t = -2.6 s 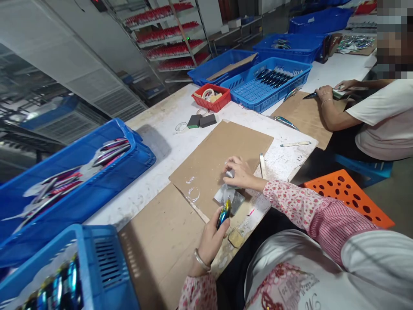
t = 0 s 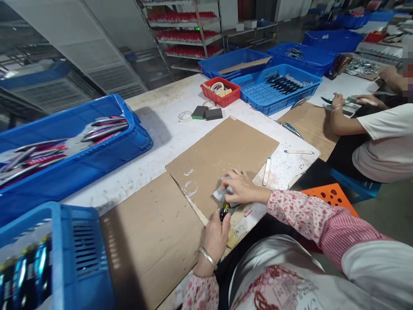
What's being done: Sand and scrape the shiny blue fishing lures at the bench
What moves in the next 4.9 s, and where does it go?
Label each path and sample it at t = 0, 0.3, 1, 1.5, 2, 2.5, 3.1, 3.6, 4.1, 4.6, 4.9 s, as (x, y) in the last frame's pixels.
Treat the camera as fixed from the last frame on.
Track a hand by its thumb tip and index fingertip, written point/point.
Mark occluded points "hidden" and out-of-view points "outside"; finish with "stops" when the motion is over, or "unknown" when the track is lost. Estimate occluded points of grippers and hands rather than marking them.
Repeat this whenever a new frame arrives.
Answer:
worn grey sanding sponge: (228, 189) (237, 168) (242, 168) stops
cream-handled scraper knife: (267, 171) (267, 171) (271, 171) (252, 197) (247, 201) (245, 208) (247, 200) (245, 195) (247, 197) stops
right hand: (226, 191)/(224, 185) (230, 165)/(232, 159) (270, 168)/(263, 168) (241, 204)/(243, 204) (233, 200)/(237, 202) (232, 203)/(236, 205) (233, 200)/(236, 202) stops

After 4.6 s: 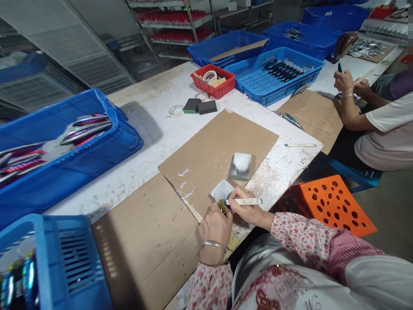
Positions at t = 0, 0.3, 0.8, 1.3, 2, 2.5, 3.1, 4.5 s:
worn grey sanding sponge: (240, 166) (240, 166) (240, 166) (240, 166) (240, 166) (238, 166) (230, 187) (227, 183)
cream-handled scraper knife: (245, 201) (246, 199) (246, 198) (245, 197) (256, 185) (258, 178) (259, 171) (259, 171)
right hand: (230, 199)/(233, 202) (232, 198)/(234, 201) (232, 198)/(234, 200) (231, 198)/(233, 200) (243, 181)/(242, 182) (240, 173)/(239, 157) (224, 193)/(223, 186) (222, 184)/(221, 178)

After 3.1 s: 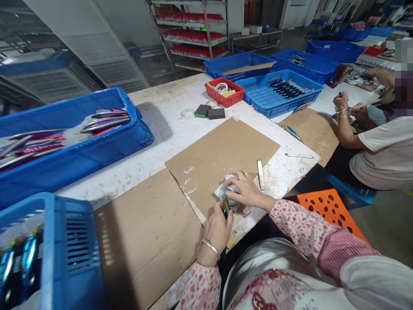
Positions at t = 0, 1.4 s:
right hand: (226, 193)/(225, 186) (224, 185)/(224, 179)

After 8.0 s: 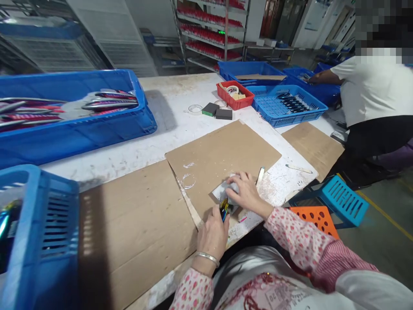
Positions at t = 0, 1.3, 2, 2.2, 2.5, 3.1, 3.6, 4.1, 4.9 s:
shiny blue and gold fishing lure: (223, 212) (224, 210) (229, 210) (230, 211) (229, 212) (221, 213) (220, 214) (215, 206) (213, 208)
worn grey sanding sponge: (234, 189) (233, 192) (245, 185) (242, 196) (242, 196) (231, 191) (241, 176) (231, 178) (215, 181)
left hand: (226, 213)/(220, 209) (226, 214)/(221, 208) (236, 216)/(226, 212) (238, 217)/(227, 212) (233, 218)/(225, 213) (224, 214)/(220, 208) (221, 215)/(216, 206) (211, 213)/(212, 205) (211, 214)/(209, 209)
right hand: (228, 183)/(228, 178) (230, 185)/(230, 180) (237, 186)/(239, 182) (236, 191)/(237, 185) (233, 188)/(235, 183) (227, 186)/(227, 180) (237, 172)/(237, 168) (220, 184)/(221, 176) (215, 185)/(214, 180)

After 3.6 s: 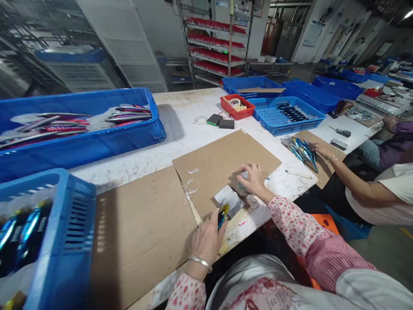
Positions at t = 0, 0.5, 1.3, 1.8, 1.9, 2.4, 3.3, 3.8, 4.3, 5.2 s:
shiny blue and gold fishing lure: (222, 218) (217, 210) (215, 212) (216, 212) (216, 212) (215, 214) (217, 214) (217, 211) (219, 207) (225, 212)
worn grey sanding sponge: (242, 181) (233, 183) (218, 186) (225, 184) (227, 183) (213, 187) (237, 185) (231, 182) (236, 175) (230, 188)
left hand: (223, 219)/(218, 209) (213, 217)/(215, 209) (213, 217)/(211, 213) (215, 216)/(211, 214) (214, 217)/(211, 214) (213, 218)/(210, 215) (214, 218)/(211, 215) (216, 216)/(211, 214) (221, 211)/(218, 199) (227, 213)/(224, 200)
right hand: (238, 177)/(238, 174) (222, 188)/(223, 181) (218, 190)/(217, 184) (219, 190)/(218, 185) (219, 190)/(218, 185) (214, 190)/(213, 185) (226, 188)/(225, 184) (224, 187)/(223, 182) (230, 175)/(231, 170) (225, 182)/(226, 177)

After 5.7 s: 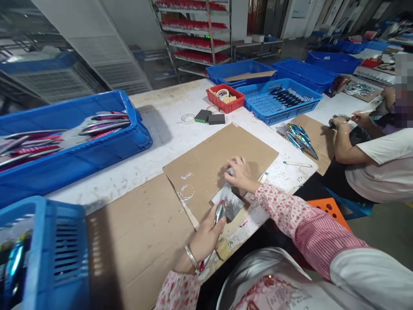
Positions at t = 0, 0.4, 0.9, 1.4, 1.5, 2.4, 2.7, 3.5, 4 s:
shiny blue and gold fishing lure: (219, 214) (219, 218) (220, 216) (229, 221) (229, 219) (219, 213) (221, 213) (221, 210) (220, 213)
worn grey sanding sponge: (230, 174) (227, 185) (231, 176) (235, 199) (237, 196) (235, 184) (235, 183) (224, 182) (218, 187)
left hand: (225, 217)/(222, 204) (225, 219)/(221, 205) (224, 222)/(221, 207) (235, 226)/(227, 212) (236, 226)/(228, 212) (213, 219)/(218, 203) (215, 218)/(218, 205) (217, 219)/(217, 205) (218, 220)/(217, 206)
right hand: (226, 179)/(226, 174) (224, 188)/(223, 182) (225, 184)/(224, 179) (227, 189)/(226, 185) (229, 186)/(230, 183) (227, 189)/(224, 184) (225, 190)/(223, 186) (222, 189)/(220, 185) (219, 190)/(217, 185)

